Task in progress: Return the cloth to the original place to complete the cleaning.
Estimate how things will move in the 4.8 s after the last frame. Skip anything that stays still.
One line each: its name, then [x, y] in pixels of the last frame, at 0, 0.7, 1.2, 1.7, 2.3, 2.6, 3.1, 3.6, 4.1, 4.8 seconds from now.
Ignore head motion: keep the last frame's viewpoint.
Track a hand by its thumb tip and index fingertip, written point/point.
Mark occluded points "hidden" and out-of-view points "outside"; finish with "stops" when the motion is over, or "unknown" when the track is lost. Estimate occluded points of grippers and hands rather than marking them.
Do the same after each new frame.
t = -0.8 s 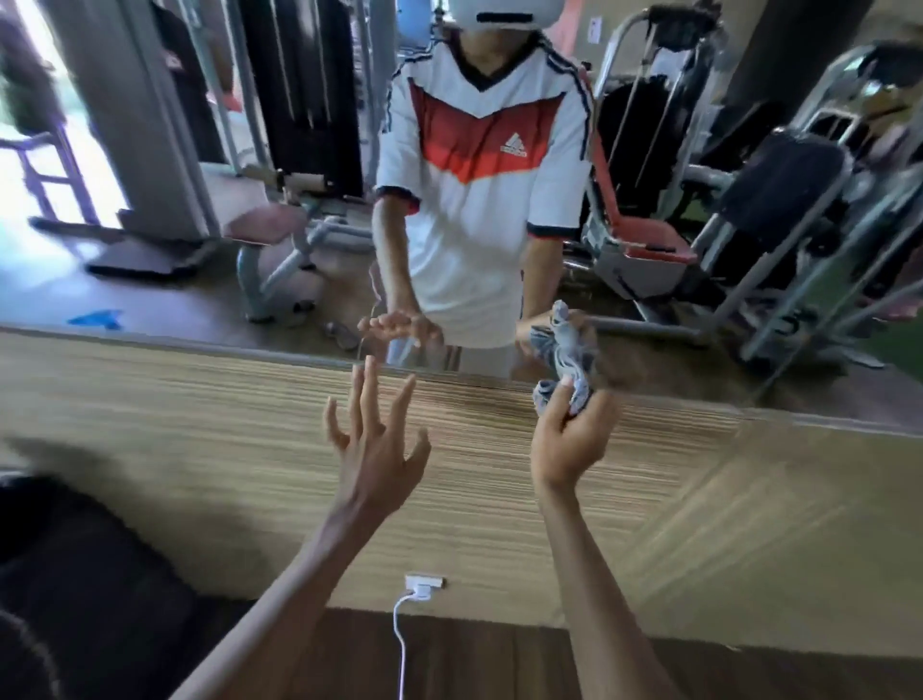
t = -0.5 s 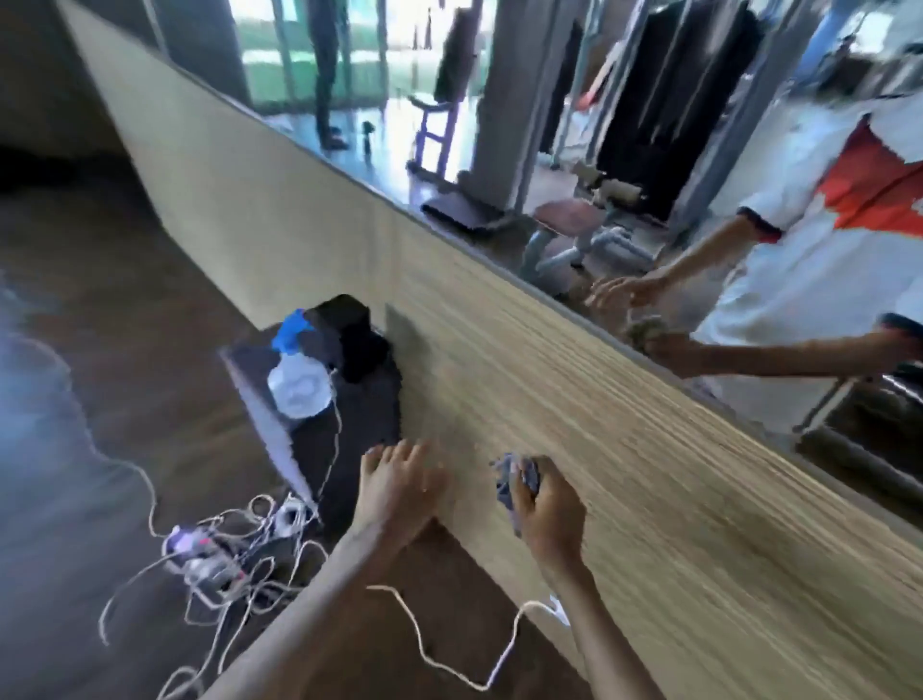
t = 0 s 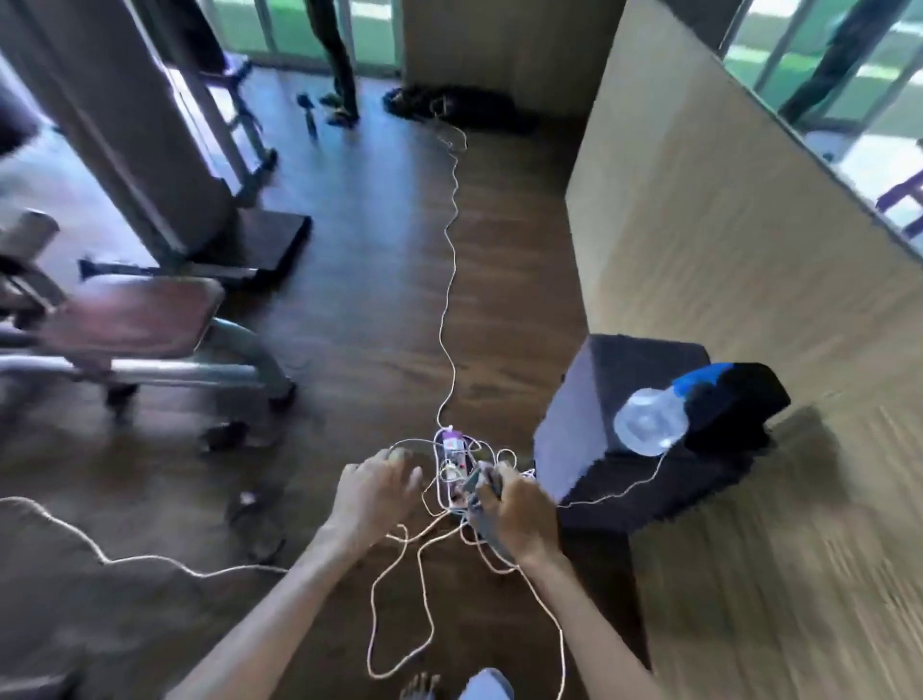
gray cleaning cloth: [483, 498] [587, 233] [677, 221] [642, 238] [720, 251] [726, 246] [741, 208] [721, 232] [728, 238] [715, 201]
left hand: [422, 462]/[410, 460] [546, 210]/[539, 209] [642, 196]/[646, 197] [627, 230]/[636, 237] [711, 243]/[697, 257] [729, 227]/[731, 230] [738, 198]/[735, 181] [744, 200]/[768, 206] [715, 238]/[751, 222] [753, 159]/[744, 174]
right hand: [481, 472]/[488, 481] [593, 217]/[596, 230] [687, 207]/[682, 229] [651, 230]/[645, 239] [716, 247]/[735, 243] [739, 252]/[747, 241] [776, 186]/[771, 219] [781, 214]/[781, 205] [791, 207]/[774, 214] [803, 235]/[799, 222]

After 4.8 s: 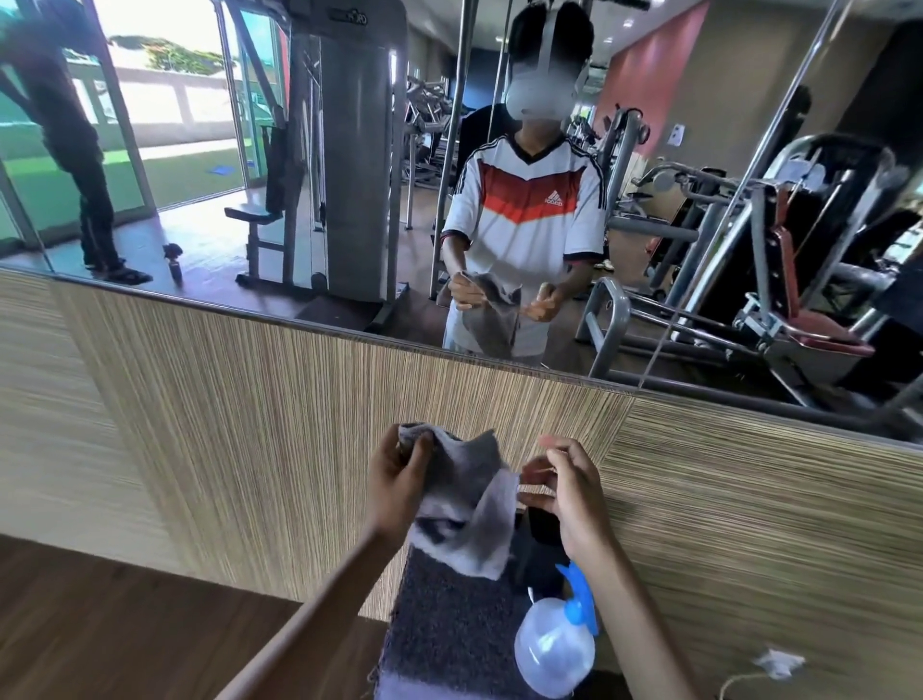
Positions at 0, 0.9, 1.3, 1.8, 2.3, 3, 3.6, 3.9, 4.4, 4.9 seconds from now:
gray cleaning cloth: [461, 499] [458, 503] [478, 498] [465, 514] [483, 527] [444, 650] [441, 661] [443, 658] [451, 575] [448, 580]
left hand: [438, 431]/[433, 443] [443, 430]/[442, 451] [446, 433]/[448, 430] [438, 469]/[434, 480] [443, 461]/[446, 464] [389, 647]/[397, 652] [417, 629]/[406, 618] [416, 617]/[411, 610] [438, 554]/[434, 522] [430, 593]/[415, 573]
right hand: [546, 450]/[535, 445] [504, 468]/[506, 465] [528, 460]/[537, 454] [525, 489]/[528, 493] [531, 471]/[527, 474] [490, 653]/[486, 652] [482, 644]/[481, 622] [485, 633]/[485, 621] [464, 577]/[470, 548] [457, 588]/[480, 581]

